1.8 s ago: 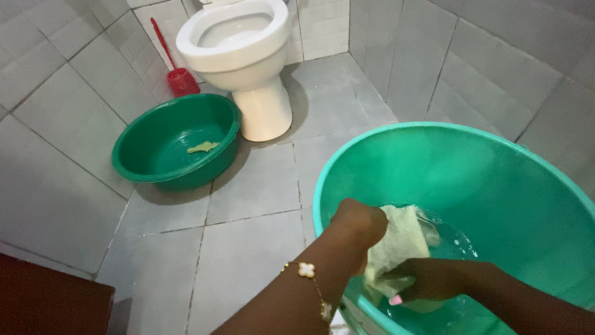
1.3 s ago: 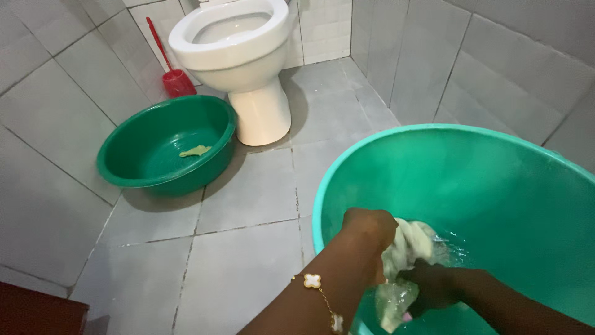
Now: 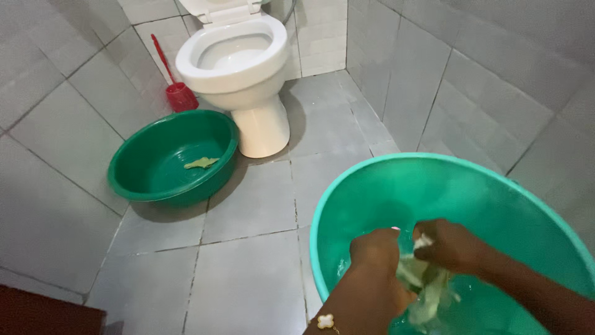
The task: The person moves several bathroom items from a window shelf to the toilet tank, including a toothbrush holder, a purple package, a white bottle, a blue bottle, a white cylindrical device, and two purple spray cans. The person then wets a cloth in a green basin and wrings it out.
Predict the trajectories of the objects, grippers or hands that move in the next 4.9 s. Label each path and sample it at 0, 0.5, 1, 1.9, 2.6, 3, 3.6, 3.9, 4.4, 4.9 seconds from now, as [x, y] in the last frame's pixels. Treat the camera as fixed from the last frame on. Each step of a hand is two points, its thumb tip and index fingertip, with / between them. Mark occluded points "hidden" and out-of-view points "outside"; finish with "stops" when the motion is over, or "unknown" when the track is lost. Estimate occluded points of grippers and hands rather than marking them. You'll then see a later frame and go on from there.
pale yellow cloth: [425, 279] [493, 188] [587, 153] [524, 147] [513, 133] [488, 132] [486, 155] [501, 96] outside [547, 74]
left hand: [384, 211]/[394, 232] [391, 191]/[453, 191] [441, 141]/[500, 163] [521, 57]/[547, 91] [545, 63]/[573, 113] [575, 127]/[527, 160] [555, 187]/[498, 194] outside/[517, 139] outside outside
right hand: [413, 254]/[415, 243] [556, 144]/[536, 121] outside [588, 116]/[476, 133] [481, 47]/[424, 79] [424, 68]/[409, 98] [417, 96]/[430, 129] [497, 7]/[440, 77] outside outside/[438, 29]

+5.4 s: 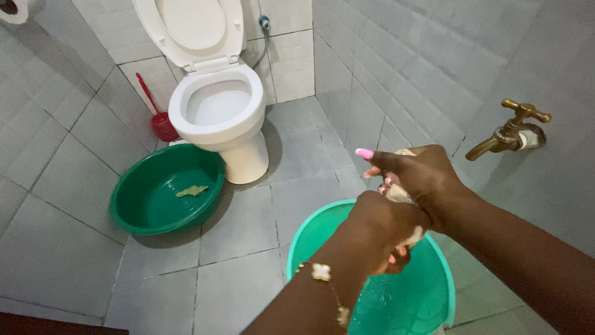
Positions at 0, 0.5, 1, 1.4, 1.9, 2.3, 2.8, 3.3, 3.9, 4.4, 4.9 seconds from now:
pale yellow cloth: [402, 198] [397, 198] [409, 194] [427, 149] outside hidden hidden hidden hidden hidden hidden
left hand: [427, 218]/[409, 220] [413, 223]/[376, 213] [386, 241]/[386, 212] [419, 187]/[394, 162] unknown
right hand: [362, 156]/[374, 173] [385, 144]/[387, 174] [418, 159]/[415, 161] [423, 97]/[420, 113] outside unknown

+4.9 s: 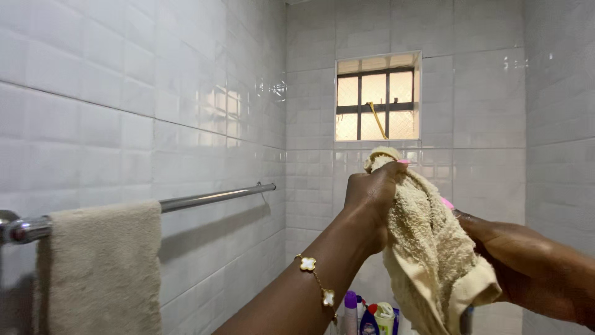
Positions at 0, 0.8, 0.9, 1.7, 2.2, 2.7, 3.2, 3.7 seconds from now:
pale yellow cloth: [430, 244] [412, 213] [418, 213] [436, 209] [432, 207] [419, 185] [423, 167] [404, 156]
left hand: [403, 163]/[408, 180] [377, 192]/[377, 192] [369, 191]/[369, 195] [389, 195]/[379, 190] [385, 171]/[386, 179] [410, 157]/[410, 163] [416, 147]/[416, 153] [388, 151]/[377, 143]
right hand: [457, 217]/[441, 261] [439, 182]/[433, 196] [449, 177]/[444, 190] [475, 163]/[481, 169] [466, 169]/[468, 176] [448, 156]/[434, 164] [398, 198]/[415, 167] [391, 182]/[394, 157]

